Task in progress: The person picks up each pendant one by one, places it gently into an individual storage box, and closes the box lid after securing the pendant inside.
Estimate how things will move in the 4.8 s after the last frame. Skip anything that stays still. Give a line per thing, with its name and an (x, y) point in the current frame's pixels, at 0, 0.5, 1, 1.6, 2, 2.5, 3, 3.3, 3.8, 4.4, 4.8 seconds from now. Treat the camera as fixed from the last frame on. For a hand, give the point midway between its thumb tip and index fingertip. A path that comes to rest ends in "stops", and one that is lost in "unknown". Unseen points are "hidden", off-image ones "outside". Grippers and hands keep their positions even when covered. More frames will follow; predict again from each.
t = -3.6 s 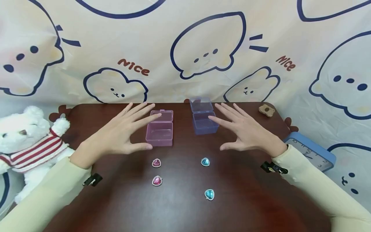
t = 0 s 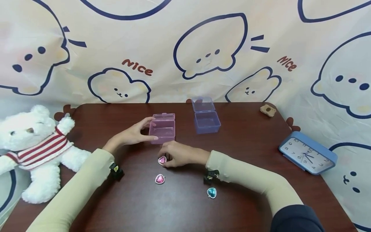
pink heart pendant: (162, 160) (163, 161) (164, 151) (169, 129) (169, 129) (167, 129) (165, 129) (164, 130) (164, 132) (156, 139) (156, 139)
right hand: (157, 162) (158, 163) (159, 154) (164, 132) (164, 130) (161, 131) (159, 131) (158, 132) (158, 131) (159, 131) (158, 137)

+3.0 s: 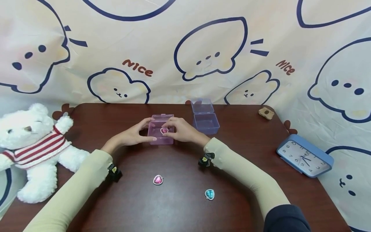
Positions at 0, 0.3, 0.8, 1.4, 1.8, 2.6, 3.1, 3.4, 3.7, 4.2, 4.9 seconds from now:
pink heart pendant: (164, 130) (163, 131) (163, 132) (155, 140) stops
right hand: (158, 132) (157, 132) (157, 132) (158, 131) (157, 137) (157, 174) (152, 184) (154, 182) (154, 180) (153, 178) (154, 175)

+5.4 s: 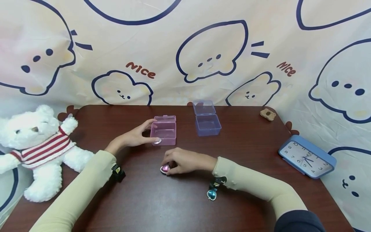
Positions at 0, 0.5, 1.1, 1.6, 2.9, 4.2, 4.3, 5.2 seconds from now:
pink heart pendant: (165, 169) (169, 145) (168, 132) (167, 130) (168, 136) (168, 136) (168, 136) hidden
left hand: (154, 129) (154, 129) (154, 130) (154, 129) (153, 128) (200, 119) stops
right hand: (160, 170) (164, 148) (163, 134) (162, 133) (182, 132) (202, 162) stops

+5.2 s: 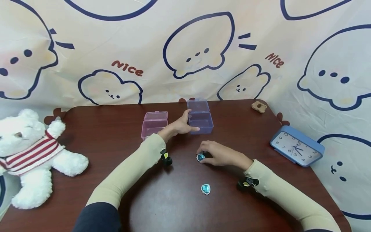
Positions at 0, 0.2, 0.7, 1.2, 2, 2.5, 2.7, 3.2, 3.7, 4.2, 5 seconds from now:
blue heart pendant: (201, 157) (203, 154) (208, 128) (207, 120) (204, 119) (203, 119) (203, 119) (199, 123) (196, 127) stops
right hand: (195, 159) (197, 156) (203, 129) (202, 120) (199, 119) (197, 120) (197, 120) (197, 121) (198, 123) (201, 148) (199, 190)

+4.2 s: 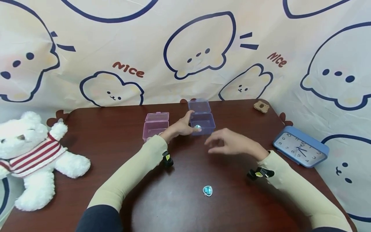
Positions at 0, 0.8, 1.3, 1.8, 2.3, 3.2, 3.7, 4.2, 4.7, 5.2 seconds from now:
blue heart pendant: (208, 191) (206, 188) (204, 185) (205, 183) (203, 184) (203, 182) (208, 142) (209, 121) (208, 121) (206, 123)
right hand: (203, 149) (201, 191) (198, 187) (198, 189) (198, 188) (197, 185) (202, 145) (204, 123) stops

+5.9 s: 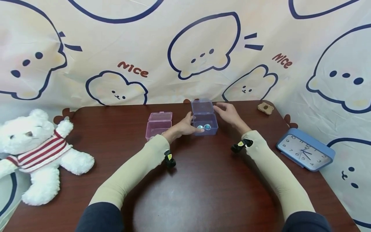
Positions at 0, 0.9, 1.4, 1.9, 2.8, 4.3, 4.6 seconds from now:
left hand: (195, 120) (196, 120) (196, 121) (196, 121) (197, 121) (196, 119) (181, 117)
right hand: (210, 105) (209, 108) (208, 102) (207, 106) (208, 116) (208, 127) (191, 121)

